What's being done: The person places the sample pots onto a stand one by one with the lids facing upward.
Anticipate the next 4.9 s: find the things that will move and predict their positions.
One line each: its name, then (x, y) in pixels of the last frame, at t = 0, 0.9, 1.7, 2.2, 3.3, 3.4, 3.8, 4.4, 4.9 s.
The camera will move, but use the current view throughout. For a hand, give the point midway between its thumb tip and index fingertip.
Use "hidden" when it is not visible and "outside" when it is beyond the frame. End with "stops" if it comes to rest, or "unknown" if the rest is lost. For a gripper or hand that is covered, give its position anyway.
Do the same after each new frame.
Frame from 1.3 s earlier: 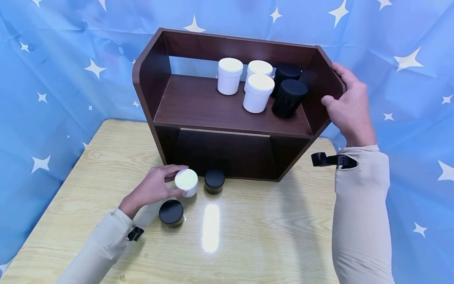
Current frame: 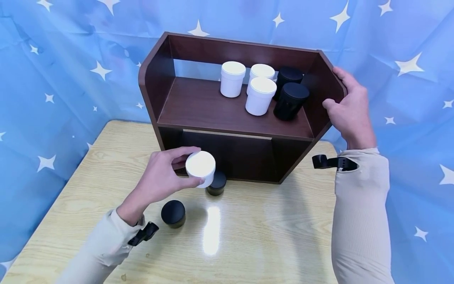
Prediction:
white sample pot: (201, 168) (218, 112) (227, 96) (229, 94) stops
left hand: (207, 167) (225, 105) (235, 86) (237, 84) (222, 89) (219, 93) (219, 131) (196, 193) (187, 213)

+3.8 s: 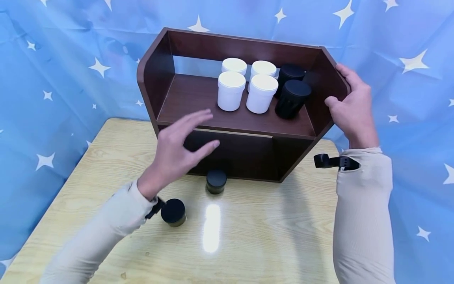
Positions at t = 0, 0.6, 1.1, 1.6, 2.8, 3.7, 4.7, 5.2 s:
black sample pot: (174, 212) (174, 212) (174, 212) (174, 212) (178, 204) (181, 183) (184, 162) (182, 150)
left hand: (219, 129) (196, 192) (187, 212) (183, 213) (188, 204) (189, 178) (195, 154) (193, 142)

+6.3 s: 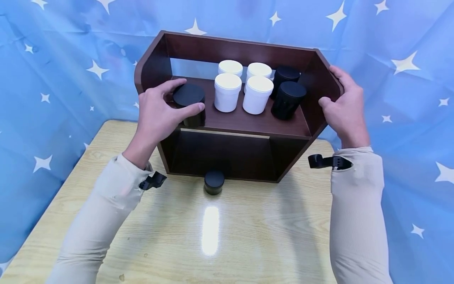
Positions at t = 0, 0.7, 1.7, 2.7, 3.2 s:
black sample pot: (190, 104) (195, 84) (196, 77) stops
left hand: (201, 91) (202, 69) (203, 62) (201, 60) (198, 48)

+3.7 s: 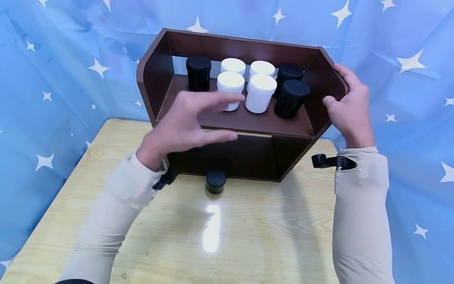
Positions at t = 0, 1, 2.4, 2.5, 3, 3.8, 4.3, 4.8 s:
black sample pot: (216, 181) (216, 181) (214, 181) (214, 181) (211, 181) (204, 163) (199, 138) (192, 124)

